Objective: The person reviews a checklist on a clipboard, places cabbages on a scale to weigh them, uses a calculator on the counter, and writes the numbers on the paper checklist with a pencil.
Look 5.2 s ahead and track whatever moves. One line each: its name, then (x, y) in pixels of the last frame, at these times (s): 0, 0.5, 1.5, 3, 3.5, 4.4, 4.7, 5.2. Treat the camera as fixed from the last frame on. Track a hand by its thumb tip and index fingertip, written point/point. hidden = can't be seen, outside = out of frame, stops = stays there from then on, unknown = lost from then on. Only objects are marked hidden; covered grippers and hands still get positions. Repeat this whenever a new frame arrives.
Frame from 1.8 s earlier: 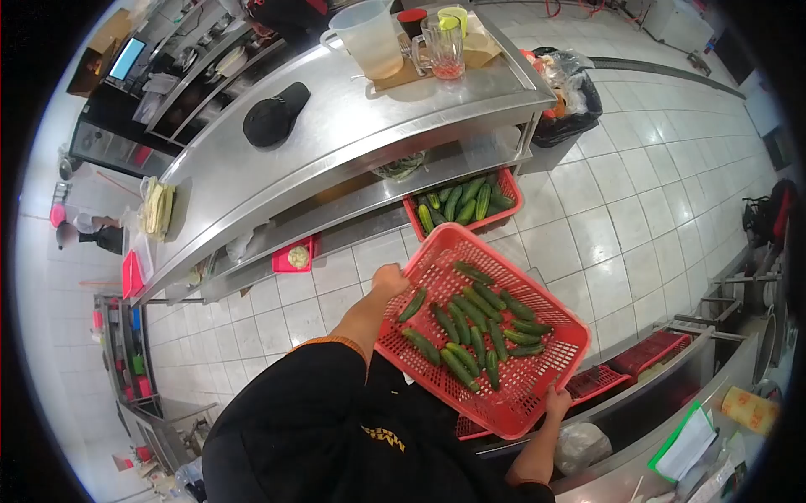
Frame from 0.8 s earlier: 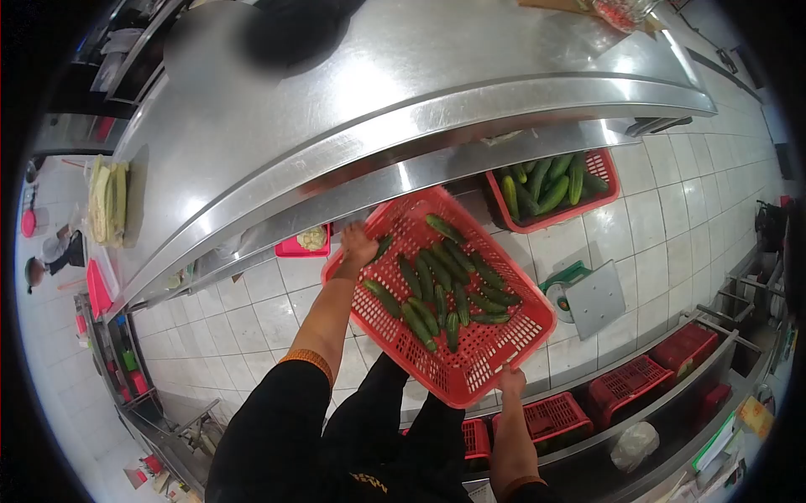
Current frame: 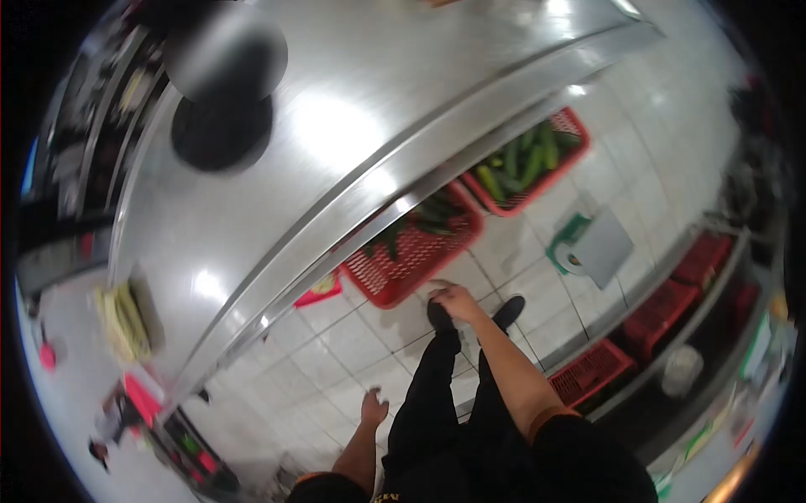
green clipboard with checklist: (759, 346) (759, 346) (759, 346) (754, 360) (761, 404) hidden hidden hidden
left hand: (387, 401)/(378, 388) (401, 298)/(401, 291) (685, 253)/(681, 245) (760, 320)/(757, 320) (776, 358)/(765, 355) unknown
right hand: (434, 292)/(429, 283) (521, 408)/(522, 389) (729, 396)/(724, 386) (730, 419)/(727, 421) (749, 430)/(746, 433) (754, 418)/(752, 413) (737, 393)/(736, 394) (736, 398)/(735, 396)

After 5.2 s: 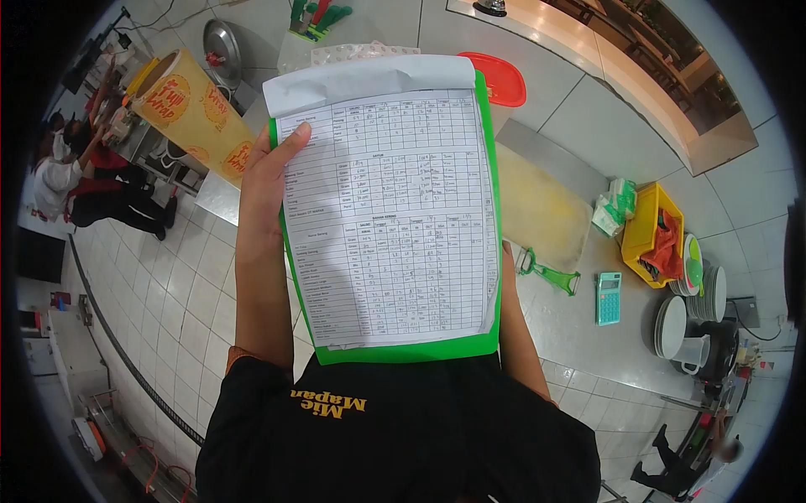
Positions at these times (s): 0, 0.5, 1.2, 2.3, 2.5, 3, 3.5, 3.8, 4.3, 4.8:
green clipboard with checklist: (385, 214) (395, 216) (400, 212) (531, 201) (490, 247) (440, 214) (251, 125) (175, 262) (259, 212) (222, 241)
white pencil: hidden hidden hidden hidden (611, 287) (595, 301) (636, 297) (652, 297) (658, 272) (654, 265)
left hand: (304, 124)/(311, 113) (317, 130)/(321, 119) (327, 126)/(327, 116) (396, 195)/(402, 165) (351, 132)/(321, 80) (355, 109)/(349, 61) (176, 121)/(186, 88) (154, 160)/(151, 134) (125, 211)/(114, 188) (155, 213)/(132, 196)
right hand: (475, 254)/(472, 245) (478, 267)/(477, 259) (515, 293)/(520, 288) (662, 290)/(626, 268) (644, 361)/(614, 321) (578, 386)/(583, 322) (624, 308)/(619, 296) (654, 309)/(639, 302) (654, 288)/(642, 279) (655, 283)/(641, 273)

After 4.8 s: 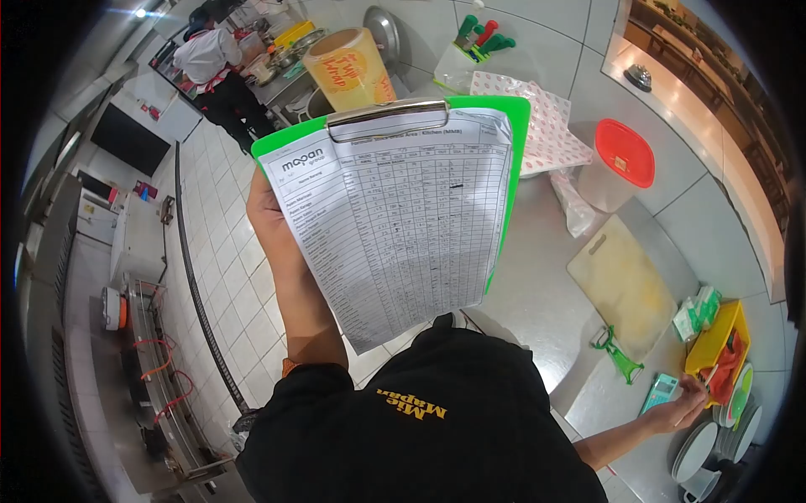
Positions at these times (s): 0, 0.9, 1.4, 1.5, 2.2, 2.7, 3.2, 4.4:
green clipboard with checklist: (397, 220) (307, 391) (247, 438) (230, 441) (210, 439) (216, 431) (236, 447) (210, 438)
white pencil: (708, 380) hidden hidden hidden hidden (184, 395) (195, 420) (179, 395)
left hand: (324, 166)/(301, 141) (281, 380)/(265, 352) (228, 433)/(217, 425) (213, 442)/(203, 437) (210, 474)/(221, 500) (222, 459)/(235, 482) (217, 417)/(218, 435) (424, 348)/(431, 339)
right hand: (701, 396)/(694, 383) (564, 264)/(556, 251) (270, 347)/(263, 338) (260, 351)/(255, 343) (182, 403)/(195, 398) (183, 409)/(195, 415) (194, 434)/(211, 440) (175, 405)/(186, 410)

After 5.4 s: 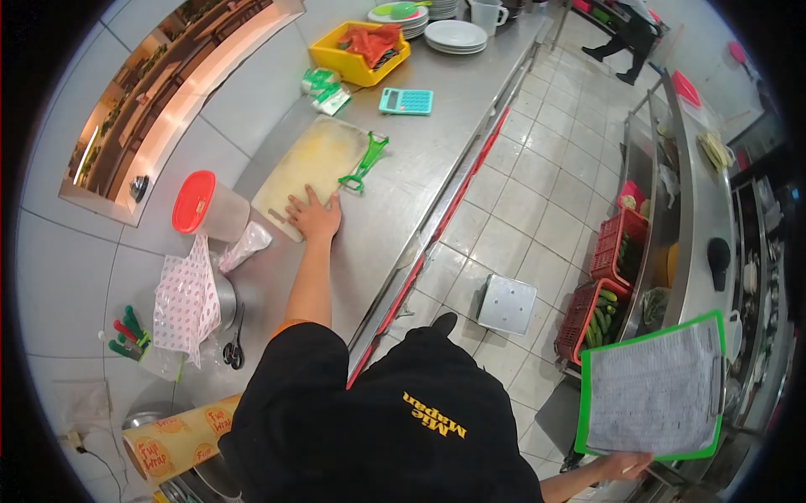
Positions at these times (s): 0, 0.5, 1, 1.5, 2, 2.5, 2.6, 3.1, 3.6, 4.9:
green clipboard with checklist: (652, 387) (650, 302) (675, 339) (684, 340) (685, 327) (668, 297) (642, 274) (382, 281) (320, 326) (320, 326)
white pencil: (633, 467) (656, 390) (670, 415) (682, 404) (688, 388) hidden hidden hidden hidden hidden
pale plastic cutting board: (311, 176) (313, 181) (322, 184) (329, 190) (330, 187) (319, 180) stops
green vegetable peeler: (365, 162) (367, 163) (372, 163) (375, 164) (387, 161) stops
left hand: (334, 195)/(305, 186) (348, 218)/(314, 204) (365, 218)/(335, 210) (359, 244)/(335, 240) (364, 233)/(351, 232) (411, 295)/(413, 287) (423, 324)/(428, 318) (400, 486)/(398, 485) (400, 459)/(399, 458) outside
right hand: (649, 455)/(647, 445) (670, 373)/(666, 360) (686, 401)/(681, 390) (693, 391)/(689, 384) (699, 372)/(698, 365) (695, 326)/(690, 315) (673, 295)/(666, 284) (447, 283)/(430, 274) (498, 364)/(502, 358) (525, 491)/(527, 487)

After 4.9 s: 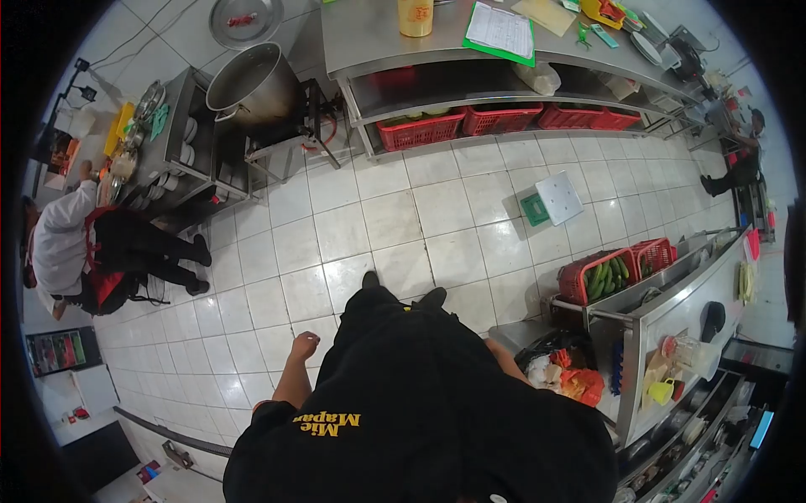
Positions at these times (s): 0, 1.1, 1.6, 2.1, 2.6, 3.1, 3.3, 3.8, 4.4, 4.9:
white pencil: hidden hidden hidden hidden hidden hidden hidden (613, 112) (633, 102) (647, 95)
left hand: (320, 337)/(317, 337) (72, 335)/(62, 298) (91, 260)/(90, 185) unknown
right hand: (471, 346)/(472, 347) (442, 348)/(445, 350) (440, 371)/(445, 368) (525, 319)/(519, 323) (498, 302)/(493, 311) (547, 196)/(543, 205) (550, 181)/(547, 194) (610, 111)/(608, 117) (598, 141)/(597, 153) (649, 91)/(648, 96)

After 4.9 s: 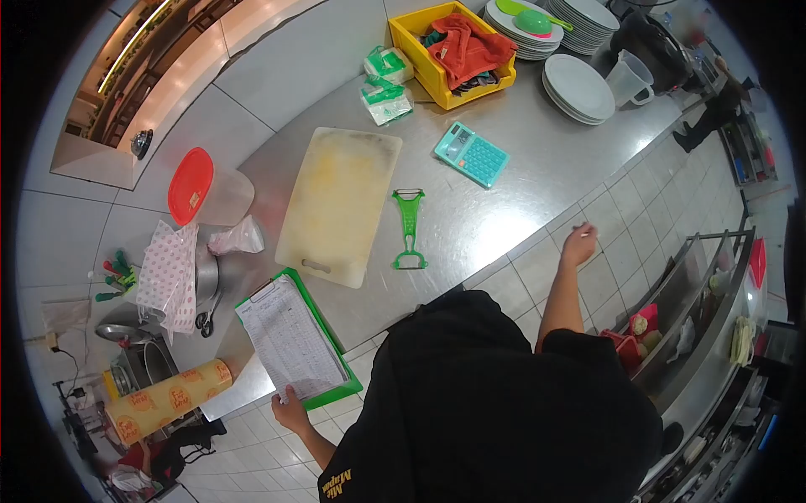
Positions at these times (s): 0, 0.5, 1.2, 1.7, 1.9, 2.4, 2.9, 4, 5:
green clipboard with checklist: (296, 342) (309, 342) stops
white pencil: (581, 229) (531, 166) (523, 163) (520, 165) (504, 174) (512, 173) (515, 169) (522, 158) (543, 189)
left hand: (287, 388)/(280, 397) (310, 394)/(309, 401) (306, 399)/(305, 401) (307, 409)/(293, 406) (315, 406)/(305, 395) (312, 401)/(302, 391) (311, 403)/(302, 394) (311, 404)/(301, 395) (258, 394)/(252, 398)
right hand: (585, 222)/(583, 225) (518, 175)/(518, 164) (511, 177)/(513, 161) (509, 181)/(508, 164) (501, 192)/(493, 173) (506, 190)/(502, 177) (506, 184)/(504, 172) (515, 168)/(511, 156) (526, 188)/(524, 180)

